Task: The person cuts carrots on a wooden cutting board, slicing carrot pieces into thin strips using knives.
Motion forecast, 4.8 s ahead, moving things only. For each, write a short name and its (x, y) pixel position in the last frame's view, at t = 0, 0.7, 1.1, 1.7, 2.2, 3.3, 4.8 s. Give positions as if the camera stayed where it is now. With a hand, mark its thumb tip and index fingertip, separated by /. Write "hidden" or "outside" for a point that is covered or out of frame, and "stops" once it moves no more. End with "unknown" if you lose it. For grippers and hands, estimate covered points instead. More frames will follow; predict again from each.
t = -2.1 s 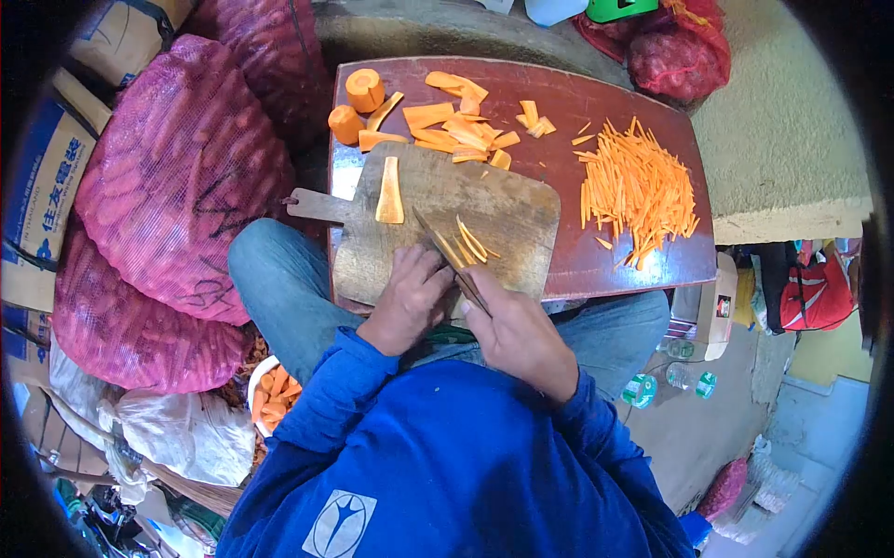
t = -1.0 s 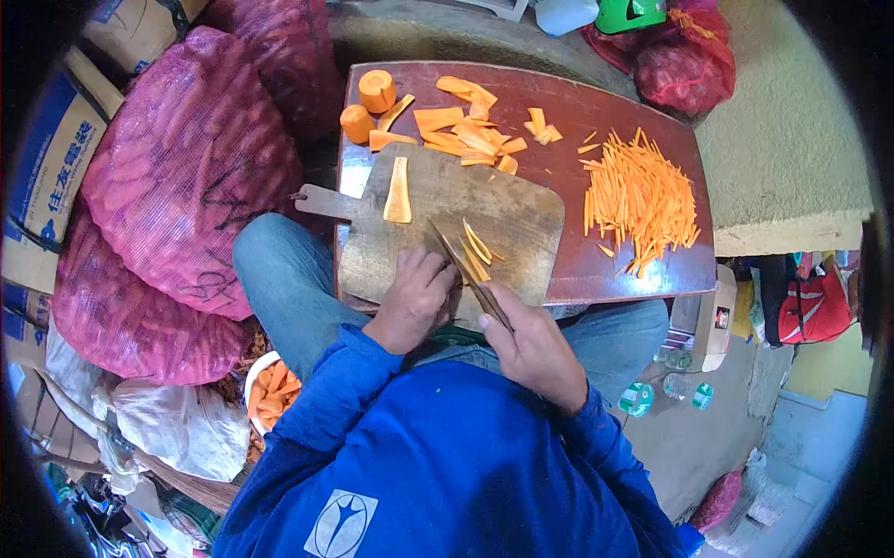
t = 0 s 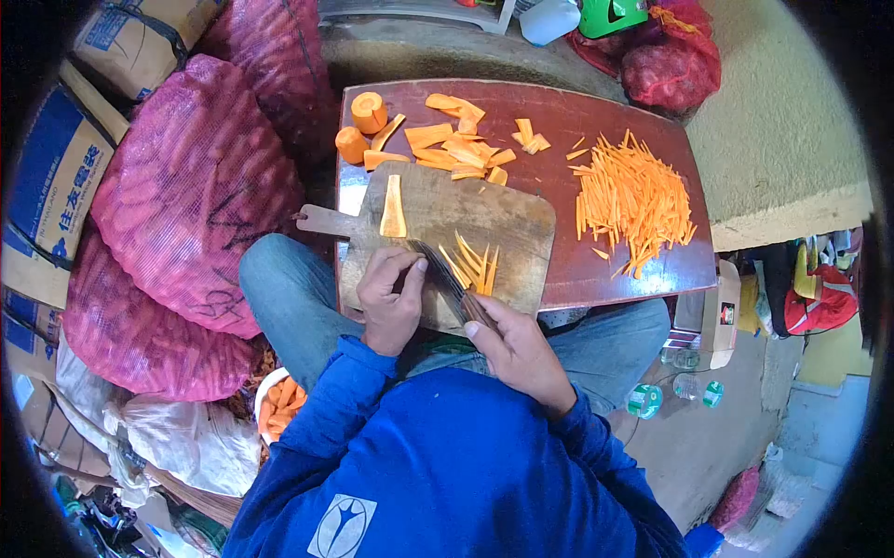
cleaver with patterned blade: (446, 280) (549, 243) (504, 258) stops
left hand: (421, 263)/(418, 258) (449, 278)/(448, 267) (449, 277)/(448, 269) (466, 260)/(460, 253) (465, 264)/(463, 262) stops
right hand: (469, 322)/(462, 301) (561, 281)/(572, 250) (506, 314)/(511, 280) (452, 326)/(449, 312) (449, 319)/(439, 301) (451, 320)/(436, 299) (450, 331)/(441, 313)

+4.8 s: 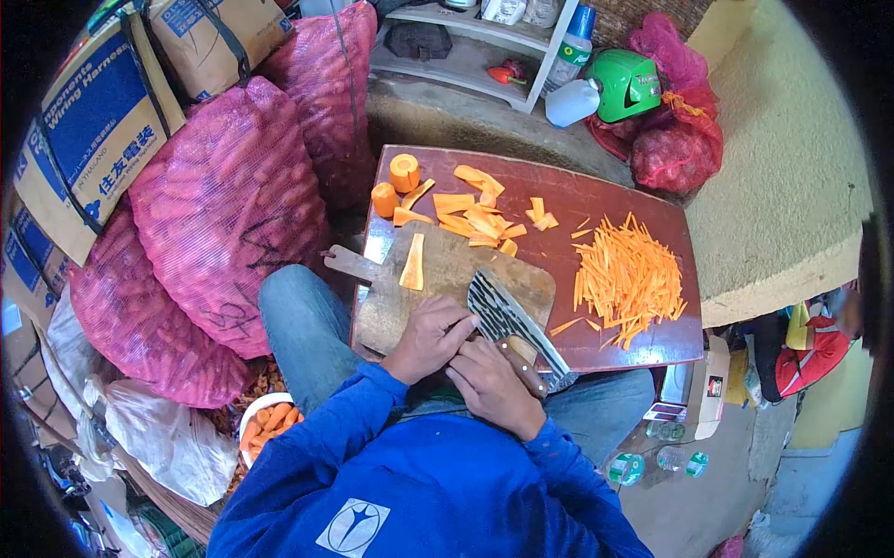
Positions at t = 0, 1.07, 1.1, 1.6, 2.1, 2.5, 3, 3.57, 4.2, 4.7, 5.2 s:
cleaver with patterned blade: (508, 321) (503, 318) (504, 318) (504, 317) (500, 311) (497, 310) (477, 327) (485, 339) (482, 336) (469, 316) (480, 327)
long tapered carrot slab: (413, 264) (425, 262) (426, 264) (471, 330) (470, 330) (473, 332) (468, 314) stops
left hand: (474, 323)/(469, 322) (429, 278)/(424, 257) (430, 279)/(425, 257) (472, 350)/(473, 323) (472, 351)/(473, 320) (474, 359)/(470, 332) (475, 351)/(471, 331) (464, 350)/(472, 327) stops
right hand: (451, 377)/(446, 361) (508, 375)/(512, 339) (508, 375)/(512, 339) (507, 373)/(510, 338) (501, 369)/(507, 335) (498, 364)/(510, 329) (498, 373)/(497, 339) (494, 395)/(505, 354) (492, 378)/(494, 345) (487, 370)/(489, 336) (497, 381)/(499, 346)

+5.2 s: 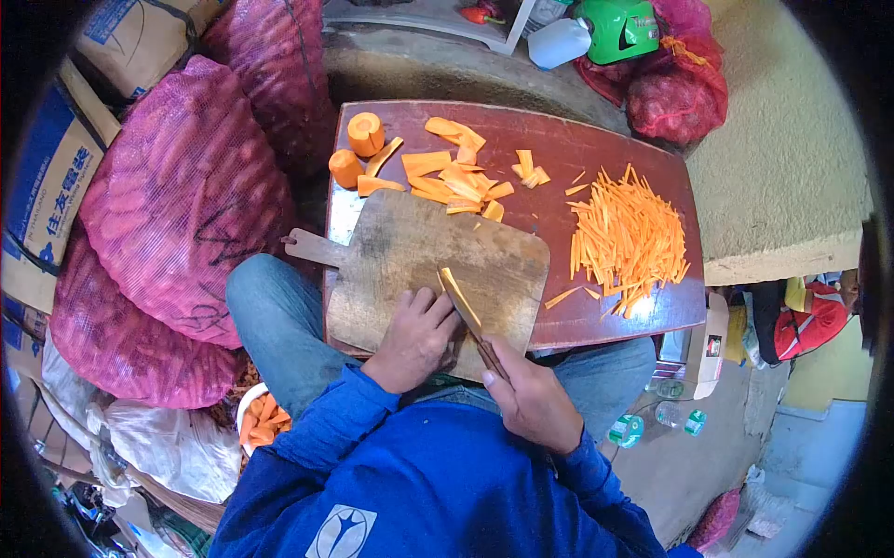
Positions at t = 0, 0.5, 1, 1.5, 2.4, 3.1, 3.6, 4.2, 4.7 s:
cleaver with patterned blade: (465, 314) (458, 303) (453, 300) (455, 304) (482, 338) (477, 321) (477, 318) (485, 330) (484, 332)
right hand: (488, 377)/(488, 336) (474, 361)/(477, 325) (466, 354)/(468, 322) (469, 354)/(470, 323) (502, 394)/(505, 359) (494, 373)/(493, 345) (500, 377)/(498, 347) (509, 388)/(508, 358) (504, 389)/(504, 356)

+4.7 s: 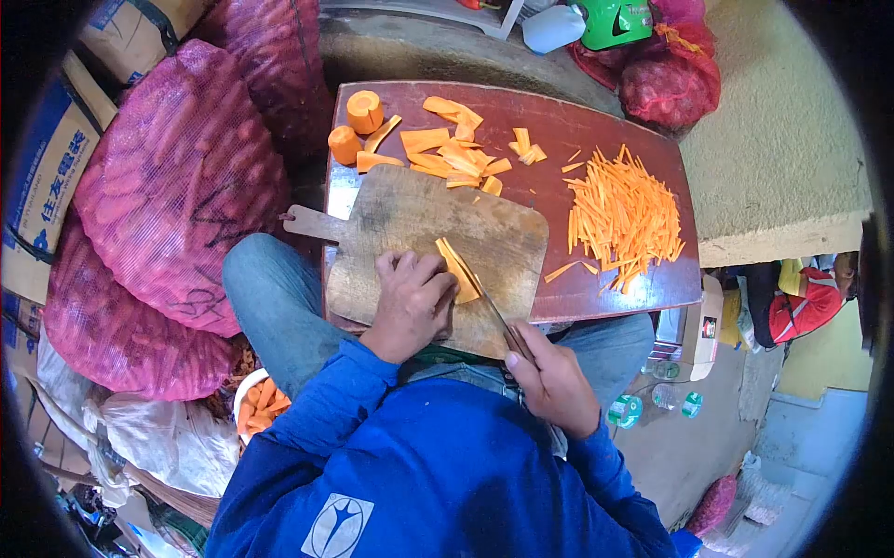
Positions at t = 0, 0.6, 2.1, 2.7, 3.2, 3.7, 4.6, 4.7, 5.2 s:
cleaver with patterned blade: (487, 301) (454, 276) (469, 267) (468, 262) (475, 272) (474, 269) (482, 273) (482, 276) (488, 288)
left hand: (453, 292)/(452, 285) (448, 303)/(455, 283) (454, 296)/(458, 280) (452, 292)/(457, 276) (453, 268)/(474, 232) (445, 268)/(473, 226) (450, 291)/(454, 274) stops
right hand: (510, 359)/(508, 326) (472, 330)/(475, 295) (485, 316)/(484, 286) (482, 307)/(487, 288) (478, 304)/(484, 288) (483, 302)/(486, 289) (506, 323)/(498, 304) (502, 325)/(495, 310) (505, 330)/(505, 326)

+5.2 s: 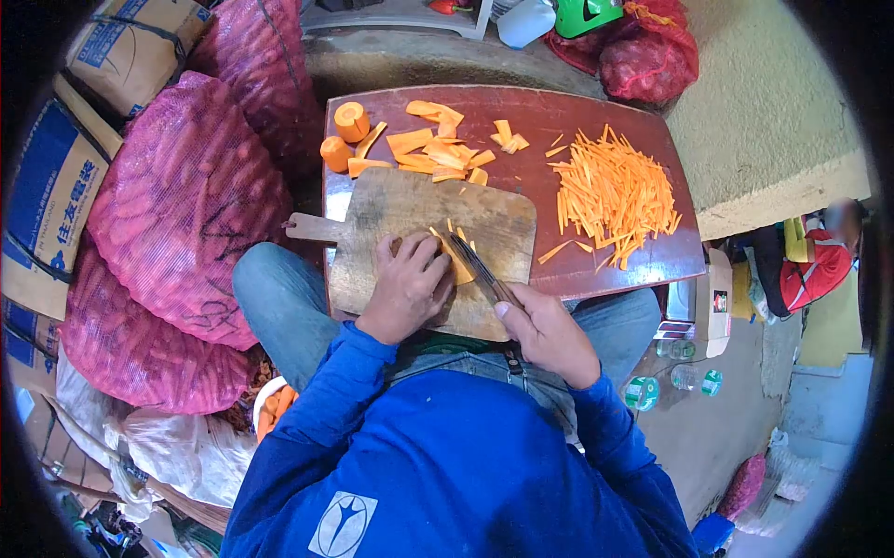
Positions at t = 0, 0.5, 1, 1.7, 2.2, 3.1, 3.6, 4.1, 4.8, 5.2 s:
cleaver with patterned blade: (476, 269) (469, 221) (462, 269) (459, 256) (458, 253) (452, 252) (464, 219) (456, 266) (447, 256) (441, 258)
right hand: (496, 308)/(498, 305) (487, 261)/(484, 247) (483, 318)/(486, 299) (484, 301)/(485, 286) (481, 298)/(482, 284) (468, 296)/(478, 283) (479, 255)/(484, 276) (475, 310)/(479, 296) (473, 302)/(475, 289) (457, 305)/(464, 282)

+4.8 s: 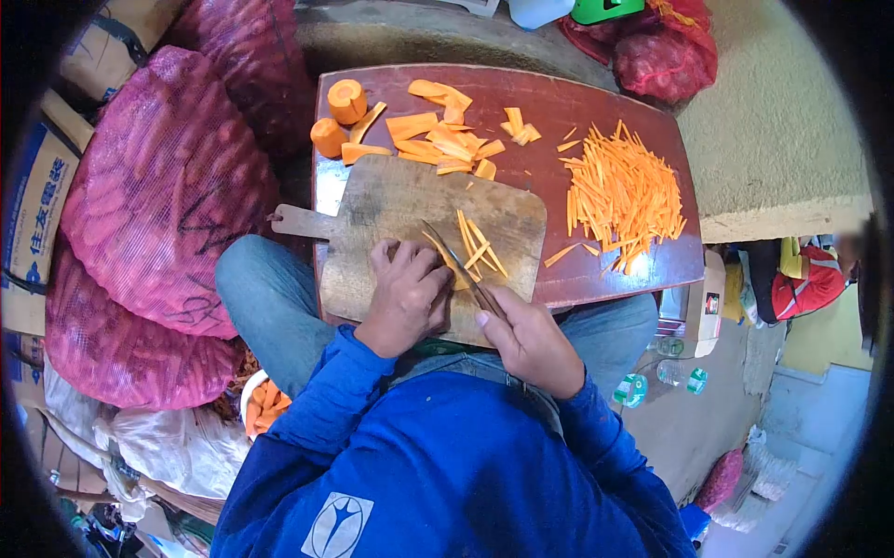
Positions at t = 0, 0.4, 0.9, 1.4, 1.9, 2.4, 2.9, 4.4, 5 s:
cleaver with patterned blade: (454, 264) (448, 265) (443, 238) (443, 250) (437, 251) (455, 299) (447, 322) (466, 274) (464, 266)
left hand: (445, 288)/(447, 274) (441, 296)/(445, 275) (439, 291)/(441, 279) (443, 294)/(442, 284) (441, 291)/(445, 278) (449, 286)/(449, 248) (447, 237)/(434, 217) (382, 265)/(376, 261) (410, 137)/(414, 118)
right hand: (481, 316)/(482, 299) (464, 318)/(472, 292) (468, 286)/(466, 269) (466, 298)/(469, 285) (459, 298)/(461, 279) (466, 351)/(482, 333) (464, 374)/(477, 353) (477, 326)/(478, 291) (477, 317)/(485, 280)

